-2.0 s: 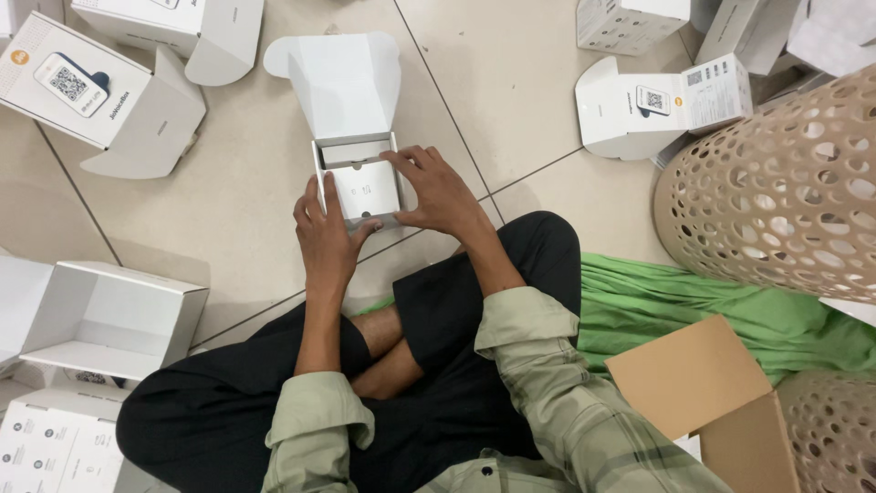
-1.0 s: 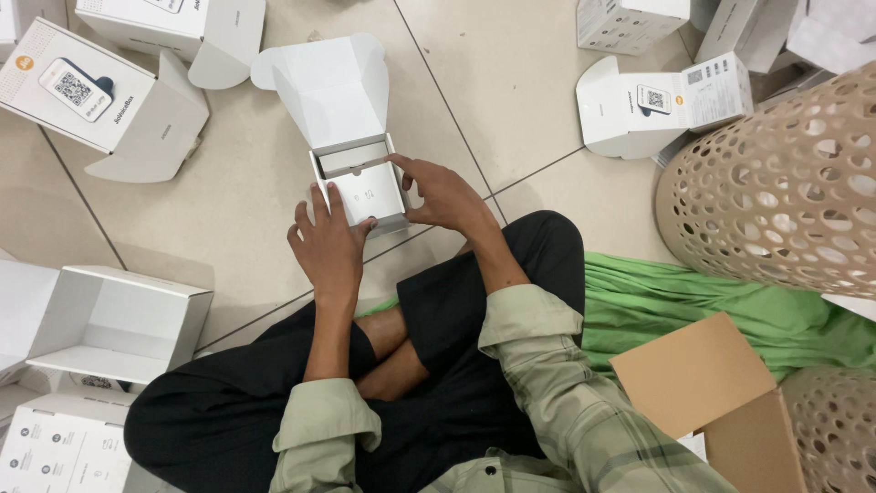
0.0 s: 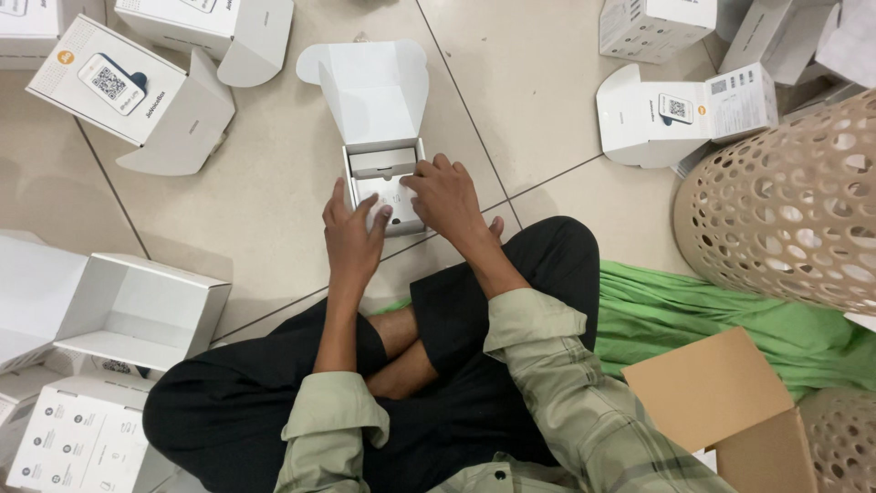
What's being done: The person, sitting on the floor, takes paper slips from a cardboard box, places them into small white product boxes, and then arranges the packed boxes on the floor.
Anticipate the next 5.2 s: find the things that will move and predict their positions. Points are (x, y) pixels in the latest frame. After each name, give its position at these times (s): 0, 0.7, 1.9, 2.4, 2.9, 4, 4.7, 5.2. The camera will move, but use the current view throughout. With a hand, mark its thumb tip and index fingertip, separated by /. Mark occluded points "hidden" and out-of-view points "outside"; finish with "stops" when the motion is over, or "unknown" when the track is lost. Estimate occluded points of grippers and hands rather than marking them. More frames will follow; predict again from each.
white product box with QR code lid: (385, 186) (384, 202) (391, 203) (393, 216) (393, 205) (390, 217) (388, 222) (398, 217)
white cardboard box insert: (387, 197) (378, 191) (386, 194) (390, 206) (386, 202) (387, 208) (387, 215) hidden
left hand: (390, 213)/(367, 193) (358, 145)/(323, 135) (353, 159)/(320, 154) (315, 159)/(336, 162) (367, 184)/(352, 178) (326, 189)/(323, 169) (323, 203)/(323, 182) (374, 224)/(354, 185)
right hand: (414, 207)/(401, 181) (404, 201)/(389, 175) (404, 235)/(394, 227) (422, 202)/(431, 182) (412, 197)/(383, 157) (410, 199)/(413, 163) (426, 180)/(434, 175) (441, 197)/(443, 183)

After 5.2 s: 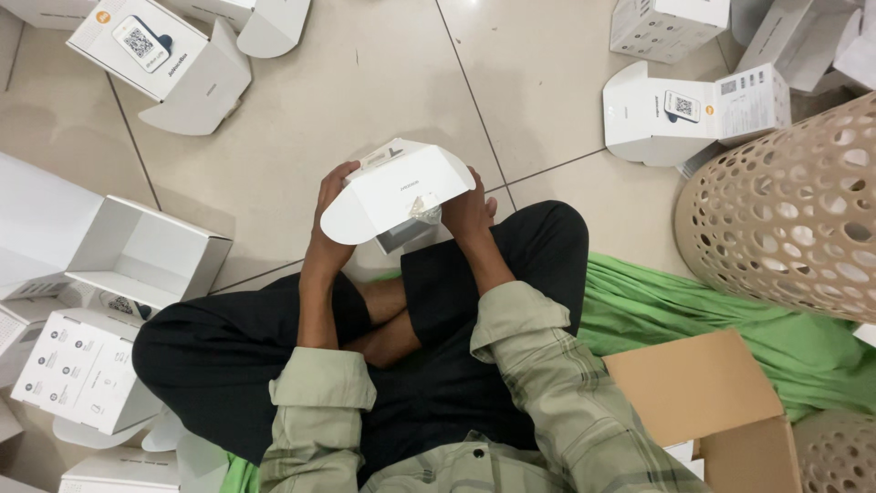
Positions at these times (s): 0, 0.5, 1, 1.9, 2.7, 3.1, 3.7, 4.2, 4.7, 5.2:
white product box with QR code lid: (400, 203) (400, 201) (400, 202) (411, 192) (375, 193) (384, 191) (299, 130) (223, 38) (214, 51) (214, 51)
left hand: (373, 203)/(358, 165) (387, 209)/(355, 170) (395, 208)/(367, 166) (390, 208)/(360, 167) (322, 230)/(304, 194) (343, 220)/(328, 200) (319, 191)/(285, 169) (227, 81)/(222, 81) (280, 114)/(275, 102) (440, 252)/(433, 246)
right hand: (445, 190)/(448, 176) (444, 200)/(450, 181) (444, 193)/(446, 187) (452, 196)/(452, 174) (374, 203)/(397, 130) (366, 246)/(371, 188) (334, 171)/(327, 122) (237, 80)/(225, 31) (287, 173)/(282, 135) (356, 292)/(347, 274)

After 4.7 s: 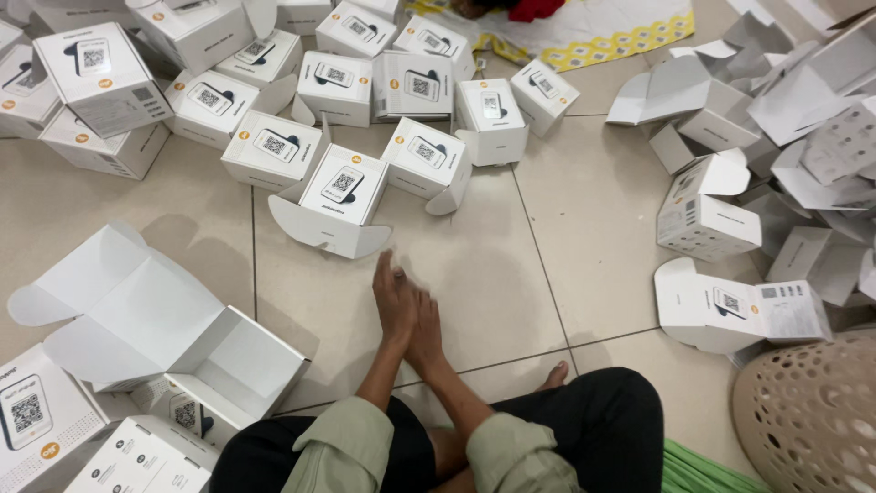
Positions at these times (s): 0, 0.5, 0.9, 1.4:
left hand: (402, 268)/(395, 253) (536, 425)/(521, 412) outside outside
right hand: (389, 314)/(395, 282) (430, 444)/(422, 422) outside outside

